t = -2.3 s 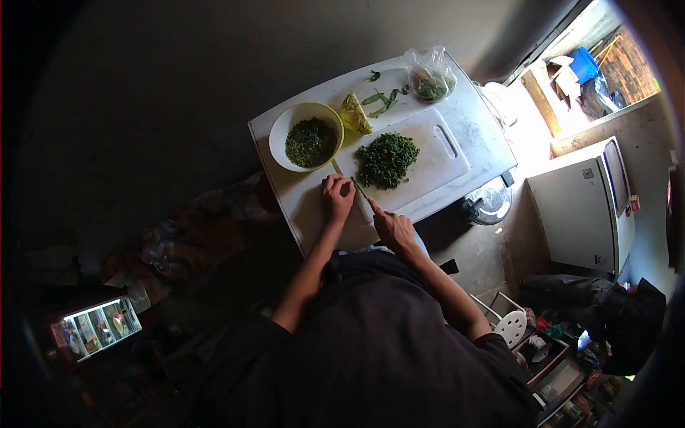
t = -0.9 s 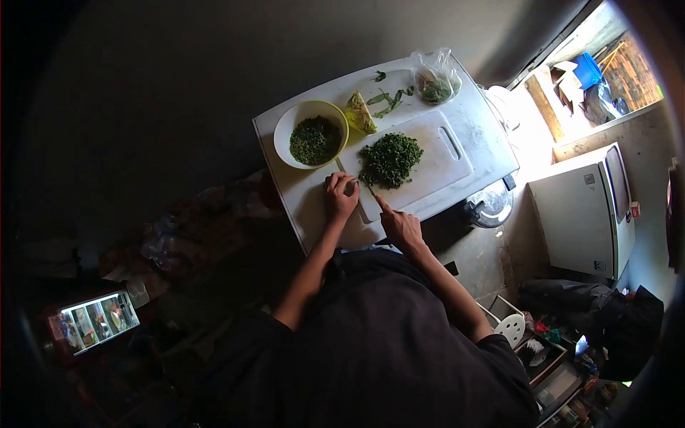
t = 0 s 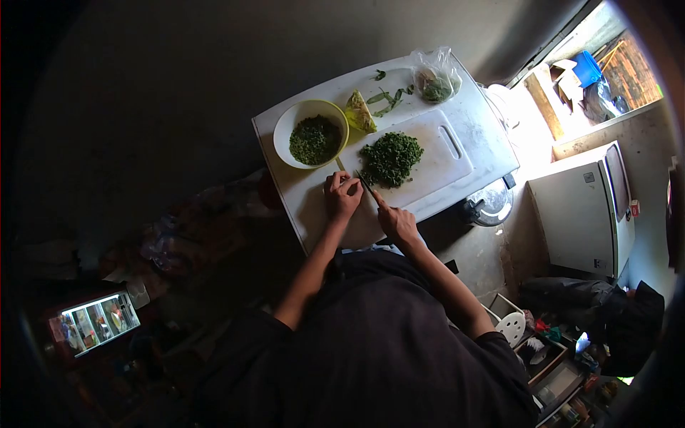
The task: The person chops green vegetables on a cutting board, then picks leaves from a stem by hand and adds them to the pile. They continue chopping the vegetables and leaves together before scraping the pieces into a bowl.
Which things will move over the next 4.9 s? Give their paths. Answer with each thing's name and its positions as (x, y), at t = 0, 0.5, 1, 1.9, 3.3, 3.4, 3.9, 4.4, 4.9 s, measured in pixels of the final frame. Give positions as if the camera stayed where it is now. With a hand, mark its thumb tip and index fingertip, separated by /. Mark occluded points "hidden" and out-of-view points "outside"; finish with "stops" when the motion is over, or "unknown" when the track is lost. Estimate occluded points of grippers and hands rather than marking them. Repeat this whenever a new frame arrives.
black-handled kitchen knife: (372, 194) (378, 197) (378, 194) (387, 187) (425, 169) stops
bunch of long green leaves: (391, 103) (391, 103) (391, 103) (391, 103) (391, 103) (391, 103) (384, 103) (396, 96) (407, 98)
left hand: (358, 181)/(357, 178) (359, 181)/(358, 179) (357, 180)/(354, 175) (378, 170)/(368, 159) (391, 114)/(387, 109) (388, 107)/(383, 100) (374, 104)/(371, 106) (393, 94)/(390, 91) (399, 93)/(399, 92)
right hand: (382, 209)/(378, 189) (389, 215)/(384, 195) (385, 212)/(384, 191) (394, 196)/(387, 179) (419, 113)/(416, 109) (410, 103)/(407, 100) (388, 95)/(385, 92) (405, 82)/(398, 84) (421, 79)/(416, 82)

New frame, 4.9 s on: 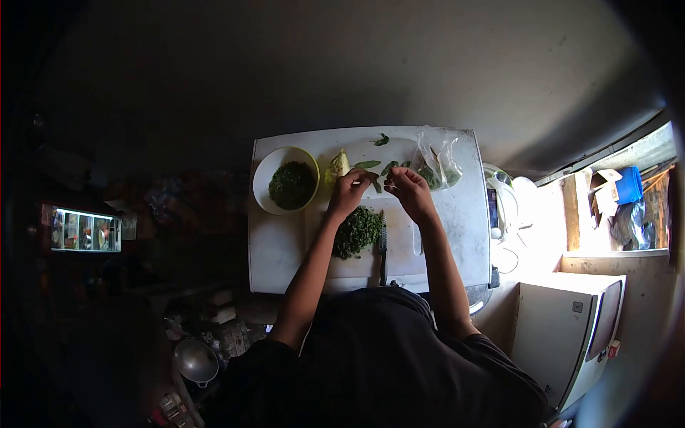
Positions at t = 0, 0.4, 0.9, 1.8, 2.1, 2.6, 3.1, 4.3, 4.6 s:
bunch of long green leaves: (381, 182) (379, 192) (379, 197) (376, 202) (372, 198) (368, 193) (365, 197) (348, 174) (338, 184)
left hand: (371, 175)/(375, 173) (377, 179)/(378, 172) (379, 181)/(377, 181) (377, 179)/(378, 178) (378, 181)/(380, 180) (369, 174)/(370, 179) (366, 177)/(363, 182) (346, 161)/(349, 163) (334, 165)/(336, 164)
right hand: (397, 169)/(392, 170) (389, 174)/(385, 171) (387, 177)/(383, 174) (384, 182)/(377, 184) (387, 185)/(379, 185) (387, 176)/(388, 174) (382, 171)/(380, 171) (364, 162)/(365, 160) (362, 162)/(363, 161)

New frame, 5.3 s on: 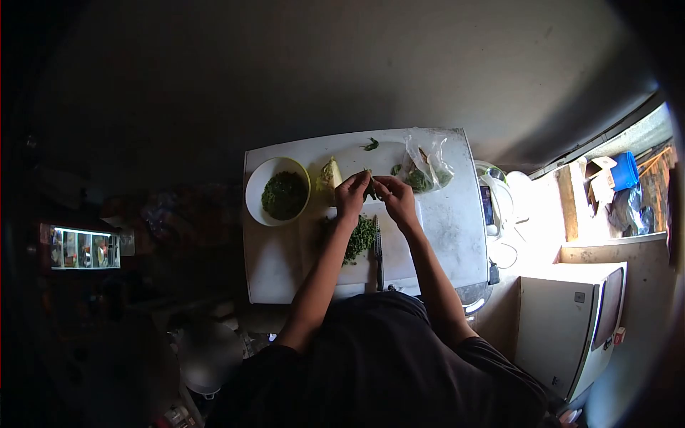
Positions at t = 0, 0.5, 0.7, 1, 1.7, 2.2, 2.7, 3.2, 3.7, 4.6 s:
bunch of long green leaves: (370, 189) (371, 194) (374, 189) (362, 153) (365, 164) (368, 173) (374, 233) (354, 243) (343, 246) (343, 258)
curled green leaf: (371, 146) (371, 146) (371, 146) (371, 146) (372, 145) (373, 172) hidden hidden hidden hidden
small green leaf: (396, 169) (396, 169) (396, 169) (396, 164) (397, 175) (409, 177) (385, 231) (365, 243) (355, 247) hidden
left hand: (368, 172)/(370, 170) (372, 175)/(374, 175) (371, 168)/(374, 170) (366, 148)/(365, 152) (366, 145)/(364, 145) (375, 170)/(373, 172) (376, 224)/(378, 225) (353, 235)/(355, 233) (345, 235)/(347, 234) (349, 241)/(351, 240)
right hand: (377, 181)/(375, 178) (376, 191)/(377, 186) (381, 184)/(382, 181) (392, 160)/(391, 154) (397, 170)/(397, 174) (399, 180)/(400, 180) (391, 238)/(395, 231) (371, 247)/(372, 238) (361, 256)/(358, 239) (349, 259)/(350, 256)

